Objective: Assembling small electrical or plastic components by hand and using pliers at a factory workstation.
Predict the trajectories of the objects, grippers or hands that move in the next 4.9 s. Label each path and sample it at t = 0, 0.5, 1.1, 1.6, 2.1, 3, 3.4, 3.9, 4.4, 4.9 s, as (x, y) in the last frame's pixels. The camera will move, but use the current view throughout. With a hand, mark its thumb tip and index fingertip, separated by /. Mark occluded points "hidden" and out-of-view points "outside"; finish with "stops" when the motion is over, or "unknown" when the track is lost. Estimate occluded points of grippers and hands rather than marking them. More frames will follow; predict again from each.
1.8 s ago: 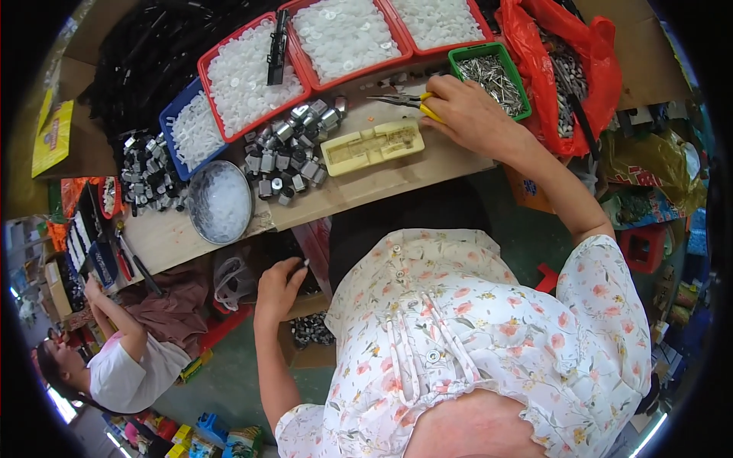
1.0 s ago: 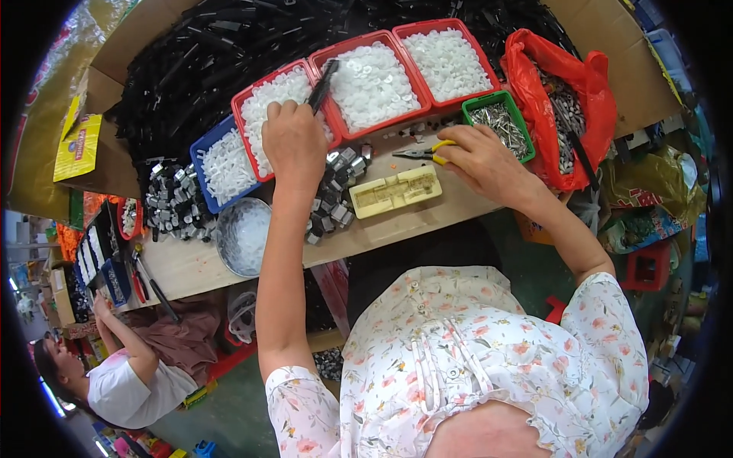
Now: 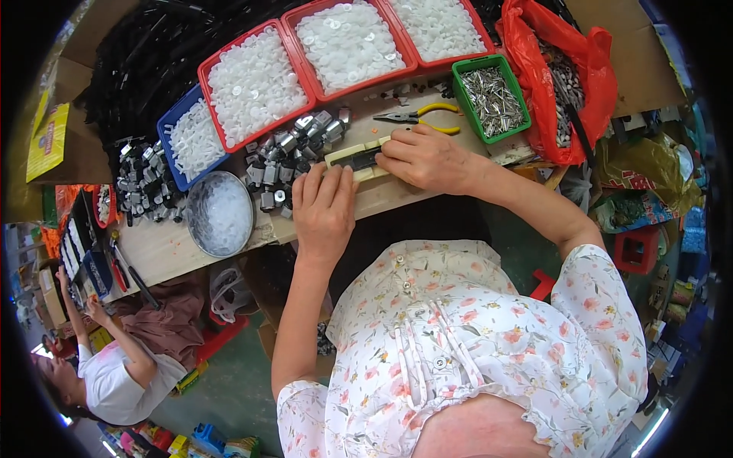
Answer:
small silver motor: hidden hidden (317, 190) (335, 179) (349, 177) (345, 165) stops
left hand: (352, 185)/(347, 169) (302, 202)/(306, 176) (298, 202)/(307, 174) (311, 199)/(316, 177) (342, 182)/(334, 165) (337, 188)/(342, 164) (339, 186)/(337, 164) (231, 101)/(233, 86) stops
right hand: (399, 171)/(387, 161) (359, 192)/(356, 167) (328, 204)/(326, 180) (344, 195)/(339, 173) (364, 185)/(357, 165) (361, 172)/(354, 155) (413, 140)/(410, 118) (502, 99)/(505, 93) (504, 93)/(504, 87) (458, 95)/(454, 85)

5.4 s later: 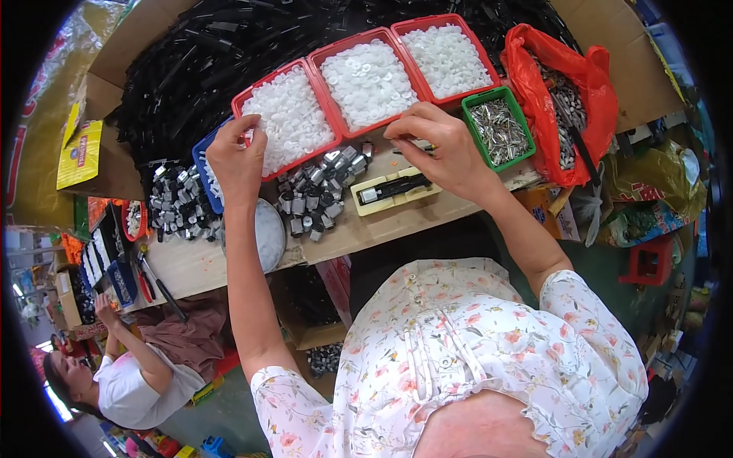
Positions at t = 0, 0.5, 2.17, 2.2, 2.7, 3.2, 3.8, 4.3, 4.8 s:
long black plastic housing: (395, 187) (395, 187) (395, 187) (395, 187) (384, 191) (381, 188) (398, 186) stops
small white plastic gear: (257, 125) (310, 131) (371, 181) (371, 182) hidden hidden hidden hidden hidden
thin metal pin: (386, 137) (346, 142) (375, 179) (375, 180) hidden hidden hidden hidden hidden
left hand: (257, 128)/(256, 117) (307, 136)/(304, 126) (379, 196)/(368, 174) (379, 197)/(367, 174) (383, 218)/(378, 201) (381, 214)/(382, 196) (367, 147)/(367, 134) (365, 115)/(361, 112) (364, 114)/(361, 113)
right hand: (402, 141)/(392, 131) (358, 145)/(355, 133) (383, 181)/(381, 172) (384, 182)/(381, 173) (391, 190)/(388, 182) (387, 206)/(379, 188) (505, 122)/(508, 114) (502, 124)/(504, 118) (498, 122)/(499, 116)

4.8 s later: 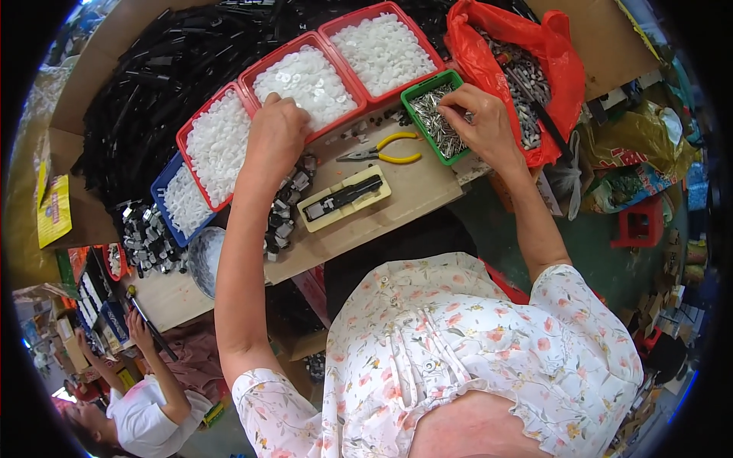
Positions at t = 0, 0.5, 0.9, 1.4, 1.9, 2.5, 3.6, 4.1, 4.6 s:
flat white plastic gear: hidden (315, 120) (328, 144) (321, 151) (318, 155) (326, 172) hidden hidden hidden
thin metal pin: hidden (363, 127) (336, 143) (327, 154) (324, 159) (330, 170) hidden hidden hidden
left hand: (303, 126)/(299, 126) (316, 125)/(313, 121) (325, 149)/(322, 138) (318, 159)/(313, 147) (319, 163)/(314, 154) (327, 188)/(314, 172) (328, 227)/(317, 215) (345, 221)/(339, 205) (342, 223)/(339, 206)
right hand: (446, 109)/(446, 103) (375, 127)/(379, 123) (346, 147)/(348, 142) (336, 157)/(337, 153) (335, 162)/(336, 159) (341, 175)/(335, 165) (353, 203)/(348, 199) (355, 200)/(351, 196) (405, 143)/(402, 134)

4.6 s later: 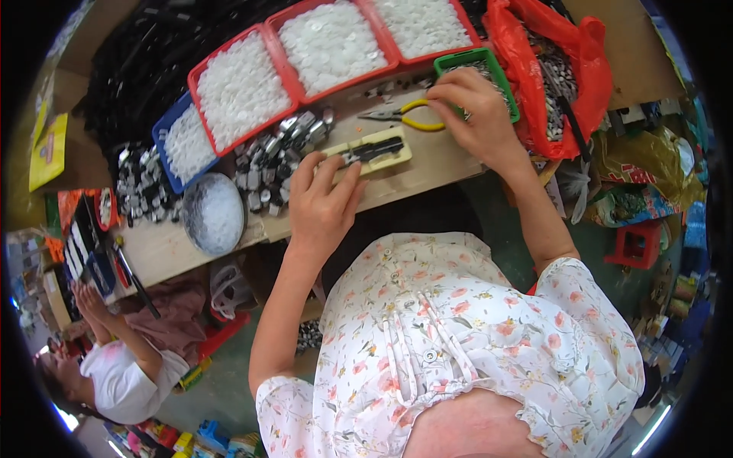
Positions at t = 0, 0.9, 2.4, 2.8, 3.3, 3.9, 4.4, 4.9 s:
long black plastic housing: (368, 151) (376, 146) (376, 146) (376, 146) (376, 146) (376, 146) (376, 146) (353, 156)
small silver motor: (339, 160) (327, 175) hidden hidden hidden hidden hidden hidden
small white plastic gear: hidden hidden (349, 109) (360, 111) (367, 127) (369, 141) (375, 147) hidden
thin metal pin: hidden hidden (355, 110) (372, 108) (373, 127) hidden hidden hidden
left hand: (355, 185)/(356, 166) (407, 33)/(409, 35) (334, 108)/(348, 103) (347, 110)/(355, 106) (370, 135)/(363, 118) (377, 154)/(366, 132) (381, 161)/(373, 136) (354, 168)/(339, 151)
right hand: (435, 110)/(433, 101) (485, 97)/(486, 91) (364, 110)/(361, 100) (379, 110)/(376, 99) (379, 127)/(381, 119) (382, 145)/(383, 136) (390, 151)/(392, 141) (377, 149)/(375, 143)

